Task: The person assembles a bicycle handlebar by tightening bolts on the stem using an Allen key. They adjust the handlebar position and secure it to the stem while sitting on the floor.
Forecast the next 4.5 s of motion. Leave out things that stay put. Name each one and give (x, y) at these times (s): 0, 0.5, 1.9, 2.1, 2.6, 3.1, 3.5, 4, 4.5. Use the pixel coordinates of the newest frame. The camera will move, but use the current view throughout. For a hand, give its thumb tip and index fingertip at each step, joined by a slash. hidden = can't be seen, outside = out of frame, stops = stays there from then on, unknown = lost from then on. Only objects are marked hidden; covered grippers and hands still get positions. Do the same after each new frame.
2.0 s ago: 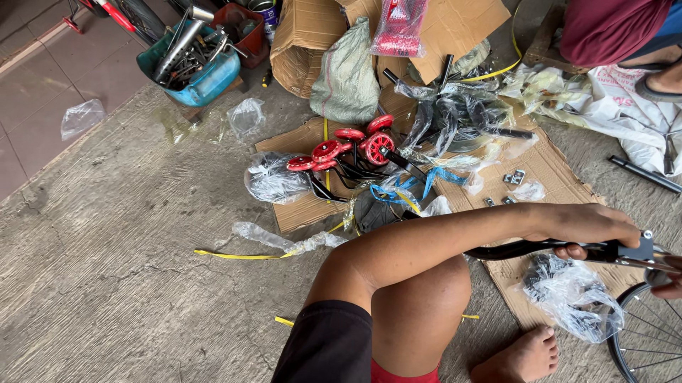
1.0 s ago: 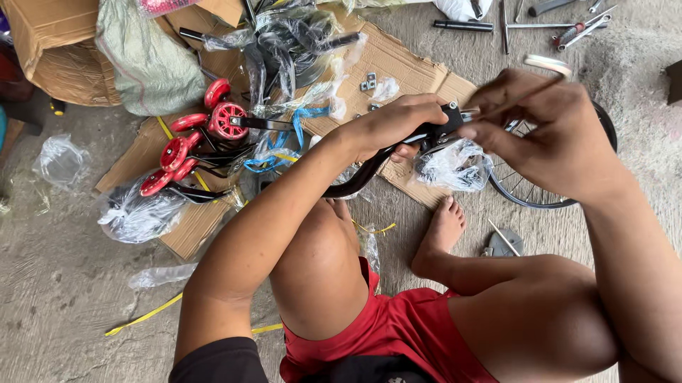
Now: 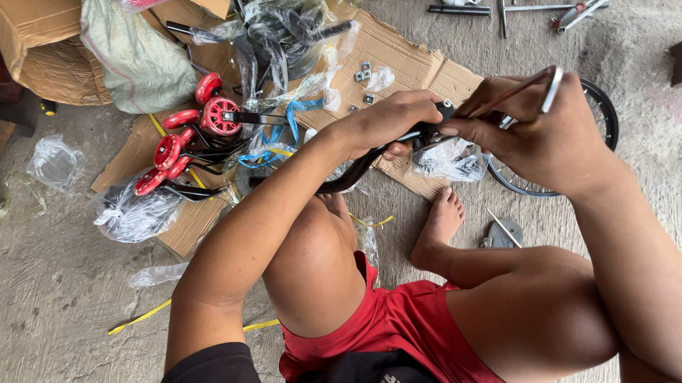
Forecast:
black handlebar with stem clamp: (435, 122) (445, 127) (379, 10) (363, 6) (369, 17) (347, 21) (355, 36) (341, 28) (341, 36)
long L-shaped Allen key: (511, 94) (532, 114) (457, 43) (455, 42) (463, 45) (427, 60) (428, 59) (415, 77) (407, 78)
left hand: (438, 115)/(446, 120) (447, 115)/(446, 125) (392, 29)/outside (376, 20)/outside (381, 24)/(366, 2) (357, 25)/(341, 4) (359, 39)/(351, 30) (349, 38)/(339, 16) (347, 45)/(336, 23)
right hand: (449, 134)/(466, 123) (493, 135)/(498, 124) outside outside/(438, 20) (508, 55)/(496, 88) (475, 104)/(497, 76) (484, 98)/(507, 63) (476, 73)/(467, 101) (455, 100)/(462, 120)

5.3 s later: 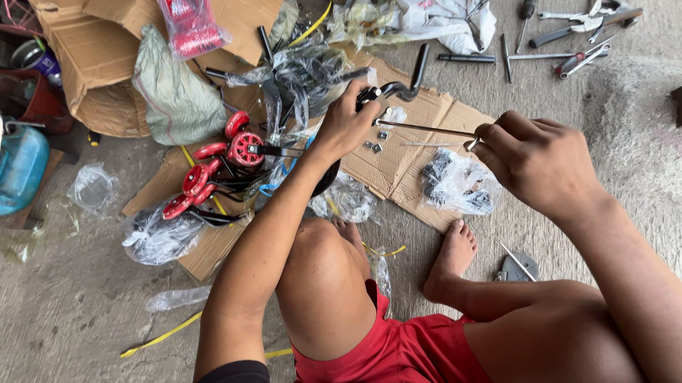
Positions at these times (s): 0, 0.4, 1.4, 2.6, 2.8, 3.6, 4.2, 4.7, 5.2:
black handlebar with stem clamp: (368, 100) (372, 101) (364, 86) (357, 77) (363, 77) (364, 76) (364, 77) (375, 82) (368, 82)
long L-shaped Allen key: (428, 129) (419, 146) (419, 142) (425, 130) (428, 124) (431, 125) (426, 128) (434, 134) (431, 128)
left hand: (375, 101)/(369, 88) (376, 107)/(372, 98) (370, 98)/(361, 78) (364, 90)/(354, 62) (370, 89)/(360, 60) (367, 89)/(358, 58) (370, 90)/(360, 58) (377, 94)/(370, 63) (373, 93)/(364, 62)
right hand: (474, 151)/(488, 139) (461, 173)/(477, 172) (464, 178)/(485, 159) (462, 156)/(496, 152) (467, 148)/(488, 167) (479, 136)/(471, 172) (468, 148)/(478, 177) (473, 144)/(475, 185) (466, 151)/(492, 166)

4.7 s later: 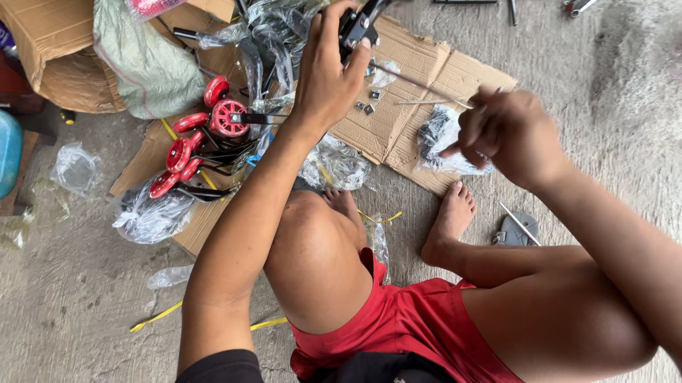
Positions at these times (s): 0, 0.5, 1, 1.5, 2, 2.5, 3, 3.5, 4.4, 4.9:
black handlebar with stem clamp: (357, 29) (349, 28) (341, 29) (385, 34) (409, 28) (388, 59) outside (422, 71) (397, 72) (380, 60)
long L-shaped Allen key: (422, 85) (420, 78) (411, 85) (420, 105) (478, 87) (466, 214) (481, 208) (476, 204) stops
left hand: (361, 42)/(350, 4) (356, 42)/(343, 4) (350, 40)/(337, 5) (393, 43)/(378, 12) (418, 35)/outside (392, 49)/(396, 44) outside (406, 52)/(421, 76) (406, 81)/(410, 87) (391, 54)/(388, 74)
right hand: (469, 96)/(471, 142) (462, 104)/(490, 120) (446, 143)/(485, 117) (465, 128)/(487, 126) (522, 129)/(525, 107) (474, 237)/(477, 212) (496, 205)/(488, 217) (589, 90)/(673, 39) (483, 92)/(493, 96) (493, 54)/(522, 62)

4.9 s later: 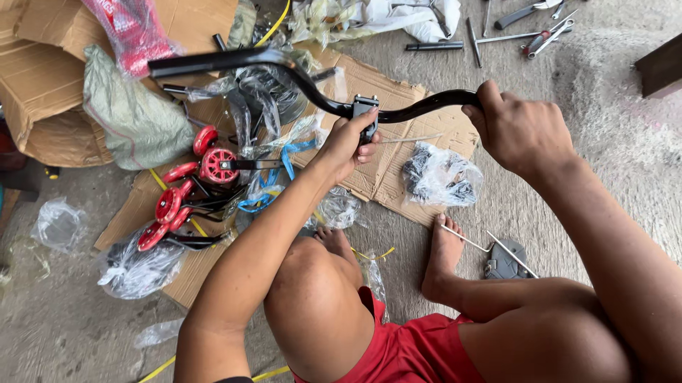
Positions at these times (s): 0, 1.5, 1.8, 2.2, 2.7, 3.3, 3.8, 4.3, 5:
black handlebar with stem clamp: (364, 115) (349, 160) (356, 147) (342, 128) (339, 130) (356, 175) (370, 202) (376, 192) (351, 218)
long L-shaped Allen key: (466, 239) (466, 239) (466, 239) (466, 239) (466, 239) (455, 230) (477, 164) hidden hidden
left hand: (374, 109)/(373, 126) (350, 159)/(352, 178) (354, 132)/(365, 159) (341, 108)/(359, 130) (332, 114)/(351, 135) (343, 171)/(368, 187) (360, 210)/(391, 199) (385, 188)/(378, 197) (351, 206)/(360, 220)
right hand: (467, 108)/(494, 112) (383, 275)/(378, 255) (415, 216)/(396, 199) (441, 158)/(429, 100) (452, 184)/(428, 136) (448, 242)/(452, 232) (474, 169)/(462, 174) (516, 223)/(513, 223) (461, 251)/(465, 231)

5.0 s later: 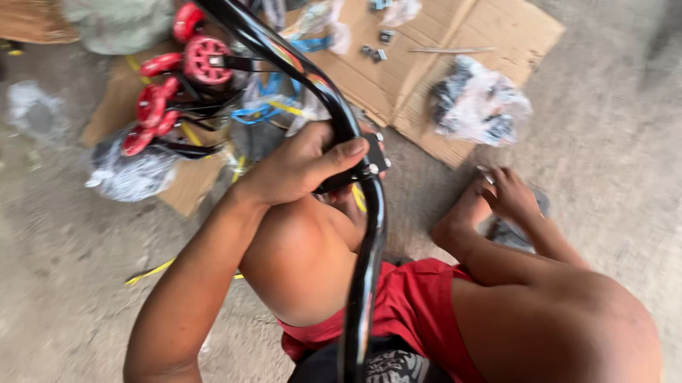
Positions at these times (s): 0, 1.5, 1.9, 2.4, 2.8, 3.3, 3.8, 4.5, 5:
black handlebar with stem clamp: (360, 157) (376, 189) (383, 191) (392, 189) (391, 197) (390, 199) (387, 188) (384, 199) (388, 196)
long L-shaped Allen key: hidden (442, 230) (451, 222) (509, 217) (511, 242) (498, 229) (518, 213) (515, 240) (531, 225)
left hand: (363, 144)/(372, 159) (386, 211)/(387, 189) (398, 205)/(382, 189) (415, 201)/(386, 184) (410, 215)/(382, 195) (410, 205)/(382, 209) (406, 192)/(372, 204) (404, 208)/(373, 208) (406, 199)/(375, 206)
right hand: (477, 190)/(487, 169) (514, 266)/(479, 223) (514, 259)/(492, 222) (534, 261)/(552, 188) (551, 270)/(536, 234) (575, 234)/(576, 205) (575, 244)/(602, 183) (623, 223)/(610, 243) (645, 218)/(633, 245)

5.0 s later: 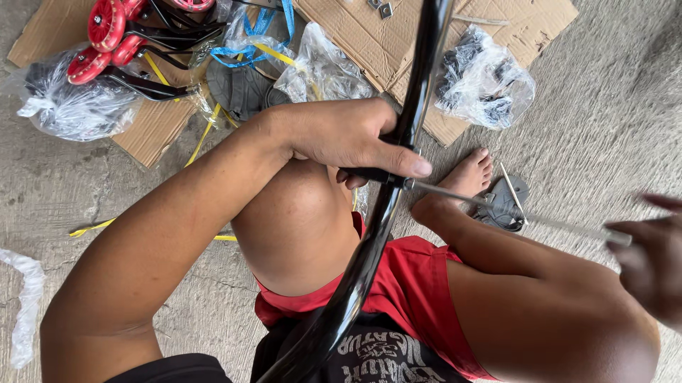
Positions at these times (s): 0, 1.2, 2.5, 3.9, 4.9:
long L-shaped Allen key: (517, 212) (491, 229) (501, 206) (505, 205) (485, 223)
left hand: (422, 170)/(379, 175) (414, 180)/(377, 177) (417, 166)/(375, 168) (418, 173)/(378, 165) (397, 208)/(380, 169)
right hand: (630, 216)/(608, 240) (590, 251)/(569, 259) (586, 260)/(590, 223) (594, 243)/(603, 207) (556, 249)/(555, 246)

